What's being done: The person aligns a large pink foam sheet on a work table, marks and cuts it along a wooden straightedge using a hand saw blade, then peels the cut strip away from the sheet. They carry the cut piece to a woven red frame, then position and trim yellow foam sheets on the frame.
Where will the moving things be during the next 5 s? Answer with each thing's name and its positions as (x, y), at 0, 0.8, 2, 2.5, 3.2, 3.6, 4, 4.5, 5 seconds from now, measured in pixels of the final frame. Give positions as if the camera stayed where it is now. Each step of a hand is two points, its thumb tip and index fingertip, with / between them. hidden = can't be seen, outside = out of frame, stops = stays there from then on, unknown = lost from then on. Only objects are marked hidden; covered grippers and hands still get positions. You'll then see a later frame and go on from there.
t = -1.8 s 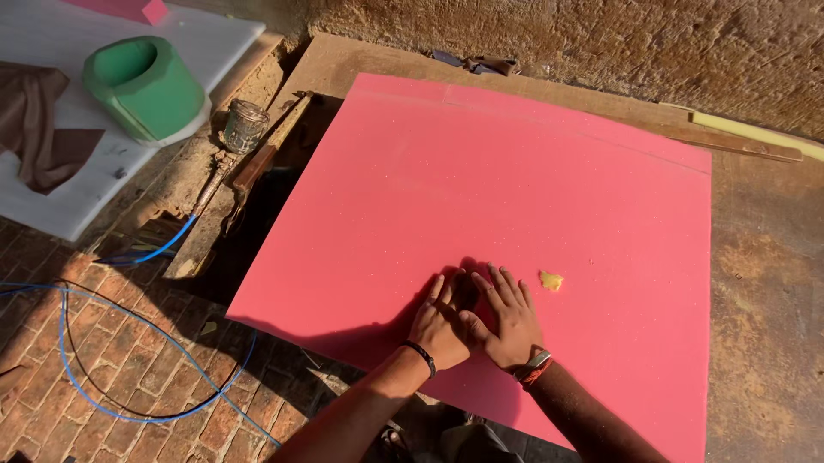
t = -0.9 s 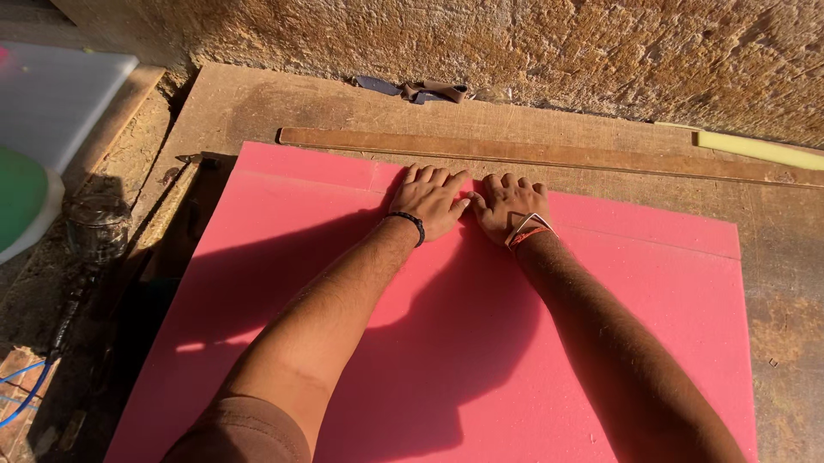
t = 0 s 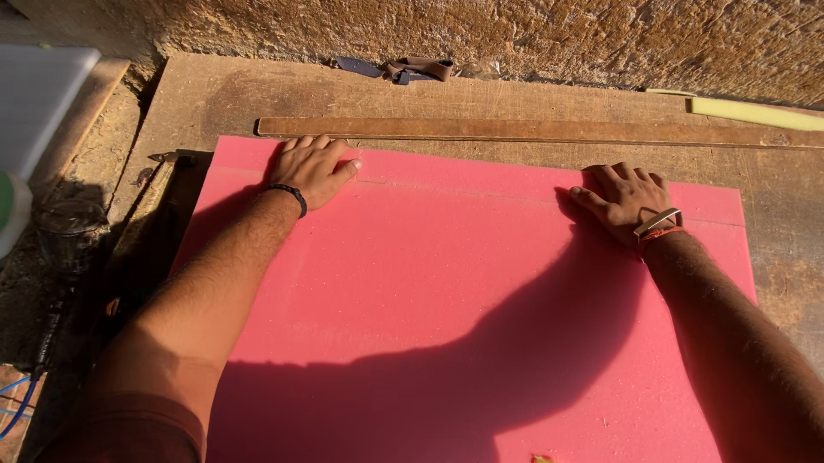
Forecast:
left hand: (355, 164)/(337, 153) (315, 175)/(319, 137) (366, 447)/(362, 374) outside outside/(262, 428) outside/(247, 427) outside/(240, 459) (272, 426)/(262, 357) (269, 420)/(265, 362)
right hand: (577, 194)/(597, 170) (359, 198)/(398, 141) (388, 382)/(429, 331) outside/(367, 461) outside/(374, 427) outside/(279, 419) outside/(195, 449) (178, 433)/(188, 357) (165, 430)/(179, 361)

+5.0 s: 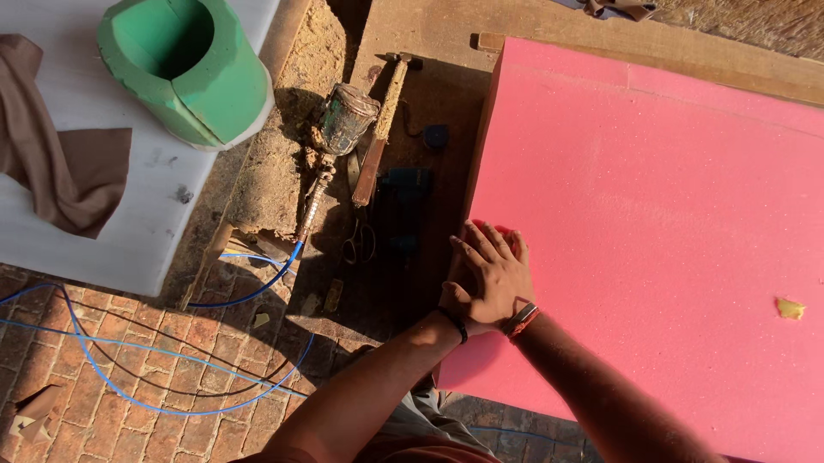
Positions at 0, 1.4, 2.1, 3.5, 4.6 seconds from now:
left hand: (515, 290)/(517, 244) (554, 181)/(559, 143) (553, 177)/(555, 140) (535, 202)/(523, 148) (817, 316)/(814, 258)
right hand: (449, 287)/(457, 235) (511, 103)/(527, 88) (495, 98)/(519, 73) (673, 391)/(729, 387) (790, 384)/(823, 357)

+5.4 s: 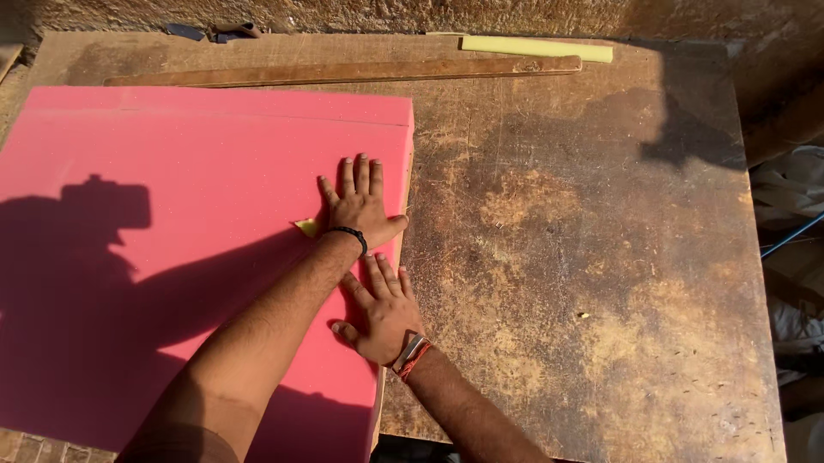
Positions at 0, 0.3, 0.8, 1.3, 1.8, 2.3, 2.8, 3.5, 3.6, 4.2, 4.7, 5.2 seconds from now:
large pink foam sheet: (187, 251) (187, 251) (173, 260) (220, 273) (328, 338) (290, 288) (253, 298) (240, 256) (230, 267) (218, 294) (216, 284) (216, 284)
left hand: (402, 222)/(371, 162) (399, 220)/(374, 166) (387, 214)/(359, 172) (445, 354)/(449, 280) outside (138, 452)/(186, 421) (308, 437)/(269, 376) (200, 425)/(184, 363) (165, 422)/(143, 362) (270, 427)/(254, 374) (265, 426)/(251, 377) (225, 429)/(218, 379)
right hand: (342, 321)/(348, 275) (398, 187)/(400, 165) (339, 101)/(361, 88) (459, 201)/(488, 193) outside outside (476, 349)/(507, 322) (478, 331)/(525, 333) (448, 387)/(489, 387) (262, 438)/(307, 386) (294, 460)/(332, 397) (360, 433)/(385, 386)

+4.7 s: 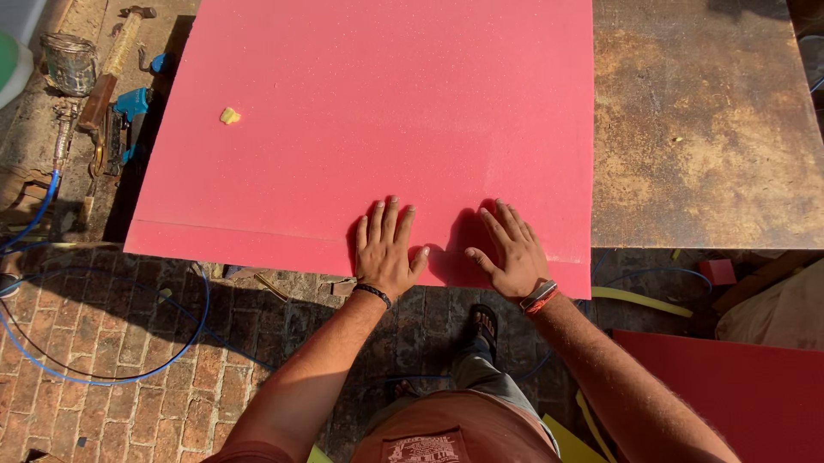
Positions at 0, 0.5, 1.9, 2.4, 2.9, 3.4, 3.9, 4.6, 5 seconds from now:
metal saw blade: hidden hidden hidden hidden (150, 130) (162, 135) (155, 184) (236, 426) outside
left hand: (423, 248)/(406, 207) (400, 241)/(383, 204) (223, 255)/(204, 228) (196, 181)/(199, 173) (203, 183)/(202, 174) (210, 203)/(219, 198) (207, 281)/(214, 269) (226, 216)/(260, 224) (267, 289)/(279, 308)
right hand: (471, 251)/(487, 207) (513, 235)/(528, 196) (200, 201)/(202, 156) (228, 207)/(220, 174) (230, 209)/(227, 177) (228, 213)/(229, 180) (203, 223)/(213, 216) (242, 404)/(265, 392) (213, 415)/(235, 420)

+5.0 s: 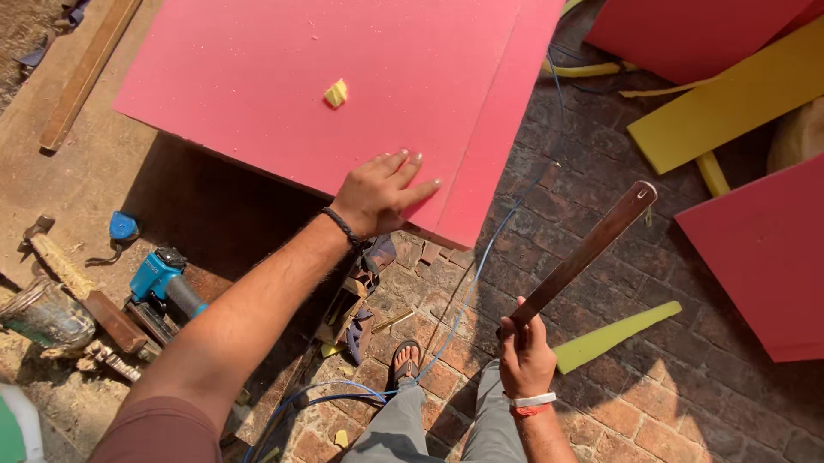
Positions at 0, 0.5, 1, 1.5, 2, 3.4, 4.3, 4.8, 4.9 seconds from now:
metal saw blade: (582, 257) (548, 235) (564, 221) (562, 218) (543, 225) (628, 205) outside outside outside
left hand: (409, 191)/(437, 178) (482, 202)/(523, 152) (488, 205)/(526, 151) (488, 205)/(528, 151) (498, 214)/(526, 151) (428, 209)/(449, 172) (558, 8)/outside (514, 23)/outside (505, 49)/(461, 12)
right hand: (505, 324)/(520, 303) (508, 259)/(521, 246) (515, 243)/(532, 231) (516, 245)/(531, 232) (510, 245)/(522, 232) (604, 248)/(605, 237) outside outside outside

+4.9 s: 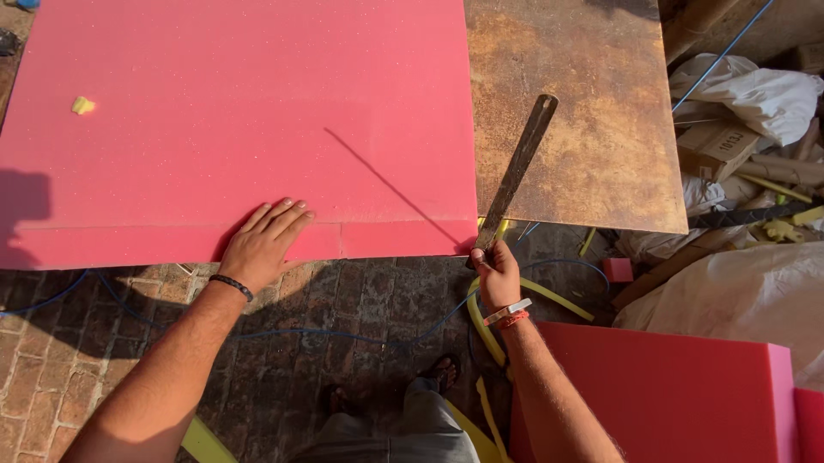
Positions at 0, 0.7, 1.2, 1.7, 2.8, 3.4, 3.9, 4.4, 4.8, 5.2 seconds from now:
metal saw blade: (516, 174) (340, 268) (328, 245) (321, 251) (323, 234) (442, 217) (458, 99) outside outside outside
left hand: (302, 265)/(306, 210) (296, 291)/(263, 272) (310, 285)/(256, 272) (308, 283)/(257, 270) (311, 283)/(262, 269) (267, 261)/(212, 266) (307, 236)/(270, 223) outside (317, 1)/outside outside
right hand: (472, 249)/(480, 260) (352, 288)/(358, 285) (324, 284)/(337, 282) (324, 281)/(336, 279) (331, 282)/(336, 278) (426, 285)/(427, 272) (456, 178)/(468, 171) outside outside outside

